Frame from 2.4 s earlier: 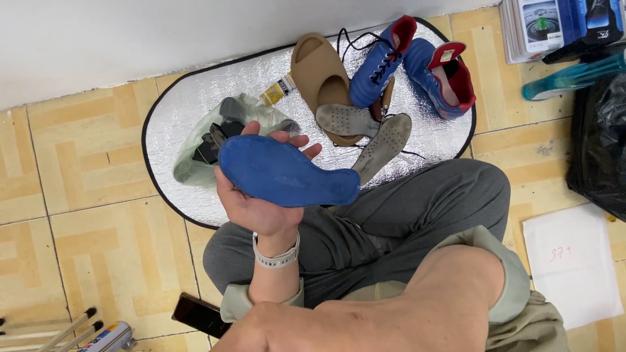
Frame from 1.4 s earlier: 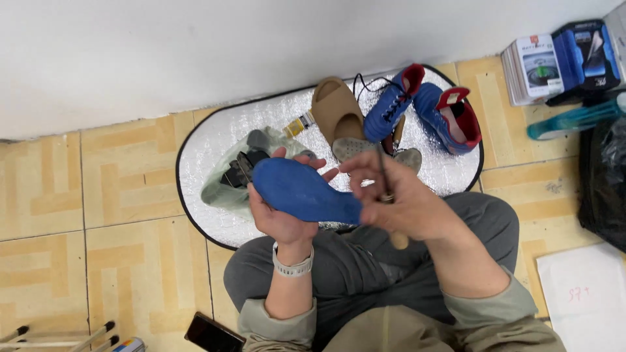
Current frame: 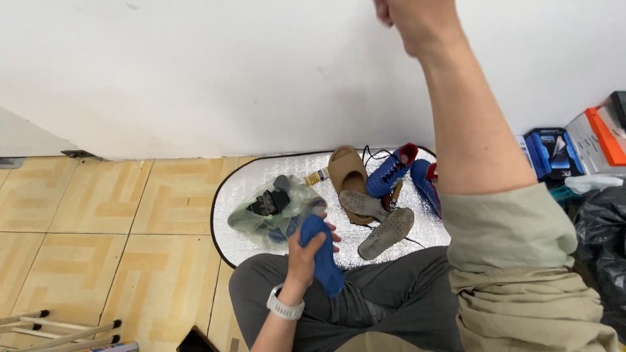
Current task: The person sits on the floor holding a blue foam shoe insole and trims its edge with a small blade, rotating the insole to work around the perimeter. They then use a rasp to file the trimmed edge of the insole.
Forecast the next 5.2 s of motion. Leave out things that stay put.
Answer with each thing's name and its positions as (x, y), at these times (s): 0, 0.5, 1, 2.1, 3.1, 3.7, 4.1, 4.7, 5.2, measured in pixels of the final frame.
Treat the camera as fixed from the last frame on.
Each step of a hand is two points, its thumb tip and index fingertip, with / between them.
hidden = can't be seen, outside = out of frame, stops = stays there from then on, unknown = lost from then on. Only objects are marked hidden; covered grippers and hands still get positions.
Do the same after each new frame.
blue foam insole: (322, 256) (313, 267) (314, 269) (153, 37) (319, 188) (311, 181) (311, 180) (306, 179) (305, 180)
thin metal rasp with wooden handle: hidden hidden hidden (372, 3) (341, 175) (312, 165) (320, 170) (308, 167) (307, 170)
left hand: (323, 233)/(323, 214) (312, 243)/(313, 226) (314, 247)/(314, 228) (303, 81)/(317, 75) (291, 150)/(333, 150) (284, 159)/(322, 152) (285, 160)/(321, 150) (283, 165)/(323, 153) (284, 166)/(321, 150)
right hand: outside/(387, 16) outside outside (345, 7)/(364, 26) (349, 181)/(342, 170) (318, 171)/(317, 161) (322, 175)/(322, 167) (318, 176)/(309, 163) (319, 180)/(309, 166)

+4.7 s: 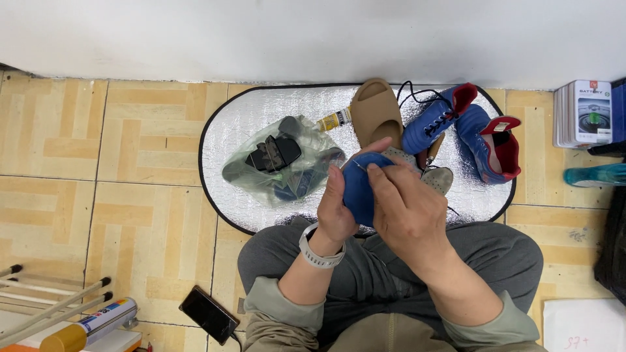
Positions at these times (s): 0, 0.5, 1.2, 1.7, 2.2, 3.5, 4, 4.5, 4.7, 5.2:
thin metal rasp with wooden handle: (364, 169) (361, 172) (367, 166) (365, 167) (360, 170) (353, 178) (363, 170) (353, 182) (352, 181) (359, 175)
left hand: (325, 167)/(387, 142) (325, 167)/(385, 139) (328, 171)/(380, 138) (327, 171)/(378, 139) (325, 177)/(375, 143) (322, 178)/(372, 145) (323, 179)/(373, 145) stops
right hand: (378, 185)/(370, 167) (377, 189)/(367, 170) (376, 184)/(370, 168) (376, 187)/(367, 169) (374, 188)/(366, 169) (369, 195)/(359, 174) stops

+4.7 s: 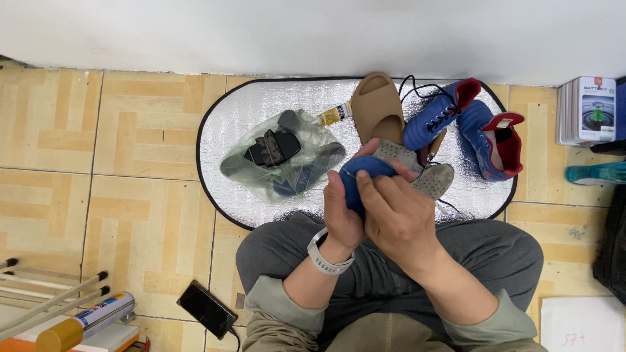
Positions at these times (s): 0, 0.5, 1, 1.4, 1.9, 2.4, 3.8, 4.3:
blue foam insole: (353, 188) (356, 190) (354, 189) (357, 186) (359, 185) (354, 185) (354, 187) (351, 211)
thin metal rasp with wooden handle: (354, 177) (361, 171) (360, 171) (363, 168) (365, 168) (353, 177) (356, 177) (427, 198)
left hand: (325, 177)/(376, 142) (326, 179)/(376, 141) (327, 182)/(374, 142) (329, 176)/(376, 140) (330, 176)/(377, 140) (326, 175)/(376, 142) (328, 180)/(378, 145) (313, 243)/(324, 171)
right hand: (373, 190)/(364, 171) (372, 188)/(364, 170) (371, 187)/(365, 169) (372, 186)/(365, 168) (375, 185)/(367, 167) (371, 190)/(363, 172) (372, 190)/(365, 174) (424, 208)/(427, 199)

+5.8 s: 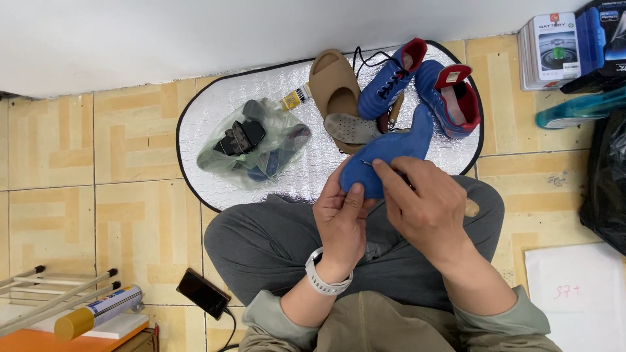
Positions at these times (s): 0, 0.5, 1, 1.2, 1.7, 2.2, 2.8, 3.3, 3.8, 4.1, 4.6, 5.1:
blue foam insole: (391, 153) (384, 155) (387, 156) (382, 156) (384, 156) (387, 155) (380, 160) (381, 153) (402, 151) (391, 157) (388, 144) (394, 145)
thin metal rasp with wooden handle: (406, 179) (400, 179) (396, 181) (395, 182) (391, 185) (390, 185) (402, 174) (389, 175) (401, 178) (394, 187) (387, 180) (389, 186)
left hand: (358, 184)/(355, 157) (354, 187)/(350, 161) (355, 188)/(350, 161) (354, 188)/(349, 162) (353, 189)/(349, 165) (353, 189)/(348, 166) (351, 190)/(348, 169) (359, 191)/(353, 162) (363, 194)/(363, 158) (362, 200)/(363, 161) (352, 196)/(355, 157) (353, 200)/(355, 161)
right hand: (388, 180)/(377, 163) (384, 182)/(369, 166) (380, 180)/(369, 164) (378, 180)/(367, 164) (377, 181)/(366, 166) (379, 180)/(369, 164) (383, 170)/(377, 158) (380, 178)/(364, 160) (396, 180)/(377, 164) (388, 188)/(370, 171) (368, 188)/(355, 167) (371, 192)/(356, 172)

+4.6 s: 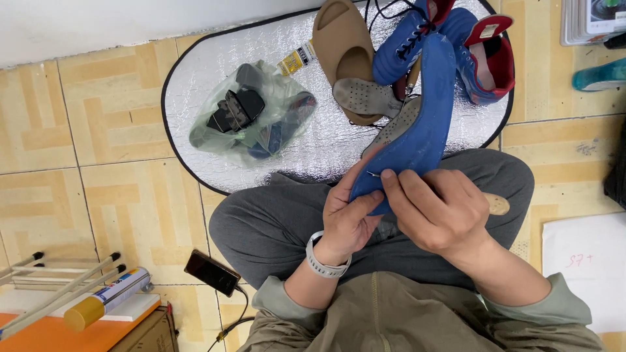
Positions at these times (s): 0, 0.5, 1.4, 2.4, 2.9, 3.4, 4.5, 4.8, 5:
thin metal rasp with wooden handle: (427, 187) (431, 194) (433, 209) (442, 201) (432, 205) (460, 189) (442, 200) (435, 200) (441, 200)
left hand: (378, 197)/(380, 149) (379, 201)/(380, 155) (384, 208)/(383, 158) (378, 209)/(376, 162) stops
right hand: (402, 194)/(389, 170) (406, 199)/(391, 178) (407, 203)/(395, 188) (423, 185)/(415, 170) (415, 195)/(407, 179) (432, 177)/(431, 162) (414, 192)/(408, 176) stops

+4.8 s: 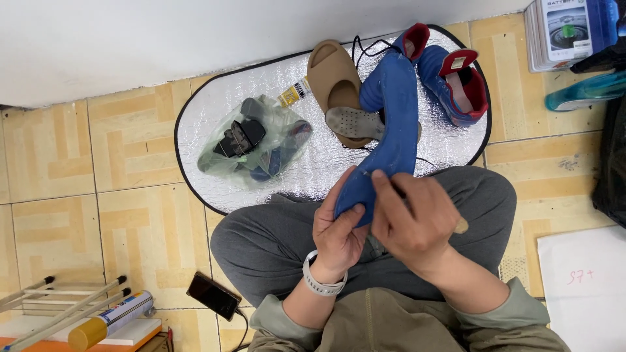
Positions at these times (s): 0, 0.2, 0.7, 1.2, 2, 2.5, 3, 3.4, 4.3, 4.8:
blue foam insole: (395, 142) (393, 144) (396, 143) (397, 142) (399, 140) (399, 140) (396, 142) (396, 141) (392, 141) (374, 153)
thin metal rasp with wooden handle: (401, 194) (406, 193) (395, 196) (390, 199) (388, 198) (384, 198) (395, 195) (413, 182) (413, 181) (402, 168)
right hand: (383, 190)/(373, 175) (387, 192)/(376, 174) (386, 192)/(376, 174) (386, 193)/(375, 176) (387, 194)/(373, 178) (387, 191)/(373, 175) (389, 186)/(376, 171) (394, 176)/(384, 161) (395, 173)/(386, 158) (390, 163)/(385, 156)

